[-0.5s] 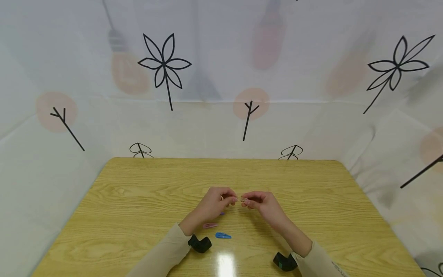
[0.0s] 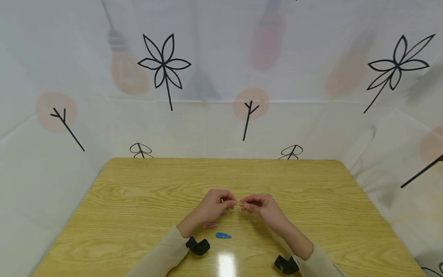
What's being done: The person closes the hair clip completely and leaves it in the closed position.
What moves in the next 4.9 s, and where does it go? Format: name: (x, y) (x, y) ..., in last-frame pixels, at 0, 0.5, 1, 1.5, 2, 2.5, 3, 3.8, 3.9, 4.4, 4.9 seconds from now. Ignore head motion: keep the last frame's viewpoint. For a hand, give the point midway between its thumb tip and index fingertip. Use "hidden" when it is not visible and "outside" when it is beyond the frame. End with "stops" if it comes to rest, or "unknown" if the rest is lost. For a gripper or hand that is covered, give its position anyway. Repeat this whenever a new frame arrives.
cream snap hair clip: (239, 205) (240, 209) (241, 216) (241, 217) (242, 222) stops
left hand: (242, 205) (243, 210) (243, 217) (244, 218) (245, 220) (253, 208) (264, 204) (267, 209) (267, 208) (265, 207) (263, 203)
right hand: (249, 205) (250, 211) (251, 218) (250, 219) (251, 222) (267, 208) (277, 208) (272, 212) (271, 211) (268, 206) (267, 204)

